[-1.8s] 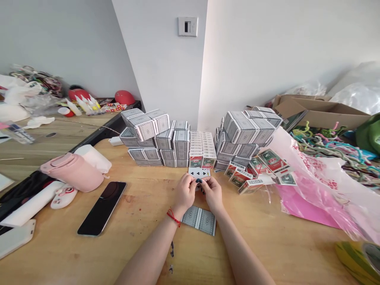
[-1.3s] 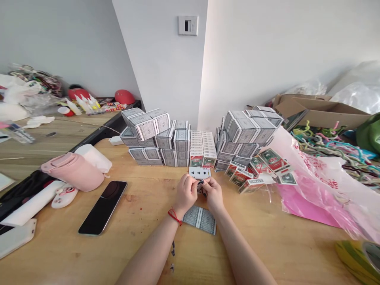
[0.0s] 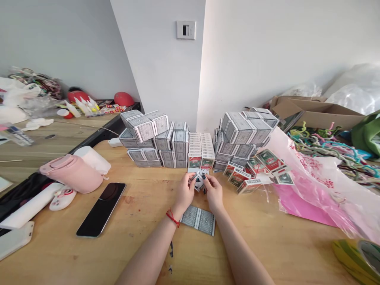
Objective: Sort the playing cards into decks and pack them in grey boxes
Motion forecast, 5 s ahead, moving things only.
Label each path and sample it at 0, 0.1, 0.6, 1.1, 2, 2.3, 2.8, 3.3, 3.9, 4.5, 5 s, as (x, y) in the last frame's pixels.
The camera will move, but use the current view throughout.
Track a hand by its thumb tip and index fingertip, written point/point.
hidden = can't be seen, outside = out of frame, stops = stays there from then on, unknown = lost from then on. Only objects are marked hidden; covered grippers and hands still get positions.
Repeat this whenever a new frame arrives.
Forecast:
left hand: (195, 180)/(196, 175) (194, 180)/(196, 175) (191, 180)/(193, 171) (191, 179)/(195, 176) (190, 179)/(193, 175) (189, 177)/(188, 172) (199, 185)/(198, 181) (198, 189)/(199, 188) (196, 192)/(195, 192) (195, 191)/(194, 192) (199, 189)/(198, 193)

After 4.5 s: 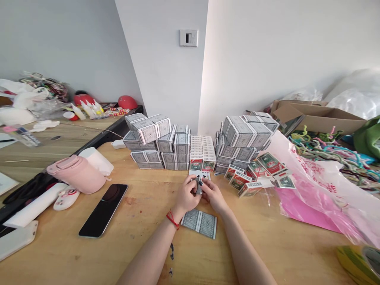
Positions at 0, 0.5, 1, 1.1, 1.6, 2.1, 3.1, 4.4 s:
left hand: (197, 193)/(196, 195) (200, 192)/(199, 195) (200, 194)/(200, 194) (199, 191)/(200, 189) (197, 181)/(198, 175) (199, 184)/(197, 174) (201, 188)/(198, 172) (198, 193)/(201, 177)
right hand: (202, 184)/(200, 180) (202, 184)/(200, 179) (203, 183)/(203, 175) (203, 182)/(205, 174) (198, 190)/(201, 175) (203, 183)/(205, 174) (205, 183)/(202, 176) (204, 183)/(198, 185)

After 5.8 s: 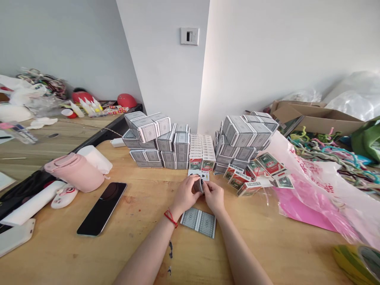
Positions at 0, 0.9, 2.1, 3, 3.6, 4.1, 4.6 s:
left hand: (199, 192)/(201, 179) (197, 186)/(196, 175) (193, 180)/(192, 186) (197, 184)/(198, 180) (195, 180)/(197, 181) (195, 183)/(195, 182) (198, 183)/(196, 191)

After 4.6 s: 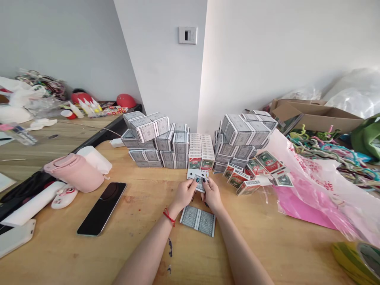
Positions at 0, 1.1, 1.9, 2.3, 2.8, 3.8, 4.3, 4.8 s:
folded playing card square: (199, 184) (196, 188) (195, 187) (186, 174) (178, 176) stops
left hand: (197, 182)/(195, 190) (194, 179)/(195, 184) (193, 177)/(192, 191) (183, 174)/(184, 180) (177, 177)/(173, 173) (176, 186)/(178, 184) (177, 187)/(179, 185) (178, 189)/(181, 187)
right hand: (202, 179)/(201, 184) (201, 181)/(199, 190) (202, 180)/(199, 195) (206, 179)/(205, 192) (198, 183)/(200, 194) (201, 186)/(198, 186) (201, 187)/(199, 176) (203, 183)/(198, 181)

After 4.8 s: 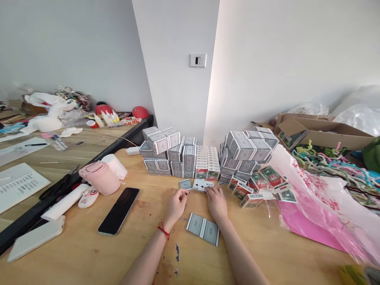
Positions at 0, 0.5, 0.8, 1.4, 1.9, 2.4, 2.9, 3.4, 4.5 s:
three of clubs playing card: (204, 184) (215, 186) (212, 188) (208, 192) (217, 188) (217, 176) (211, 188) (207, 186) (204, 188)
left hand: (186, 197)/(189, 195) (187, 198)/(191, 195) (196, 203)/(198, 197) (200, 199)/(201, 191) (195, 191)/(198, 189) (195, 188)/(201, 186) (197, 190)/(200, 186) (200, 192)/(198, 187) (198, 186)/(199, 186)
right hand: (209, 193)/(204, 190) (221, 191)/(219, 192) (218, 189)/(216, 192) (214, 190)/(215, 194) (220, 187)/(227, 195) (222, 180)/(222, 183) (215, 187)/(219, 184) (211, 189)/(211, 191) (210, 189)/(210, 193)

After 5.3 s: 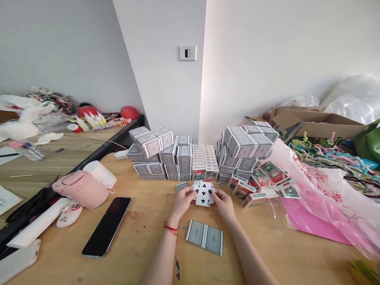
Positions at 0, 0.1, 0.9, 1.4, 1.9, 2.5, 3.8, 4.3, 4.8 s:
black-suit playing card: (197, 191) (197, 189) (197, 191) (197, 191) (198, 193) (198, 193) (199, 195) (201, 195) (209, 195)
left hand: (198, 192)/(198, 194) (198, 192)/(198, 194) (199, 193)/(198, 195) (199, 193)/(199, 195) (196, 194)/(198, 194) (198, 196)/(200, 195) (205, 196)/(203, 198) (201, 192)/(201, 198) (197, 189)/(198, 199)

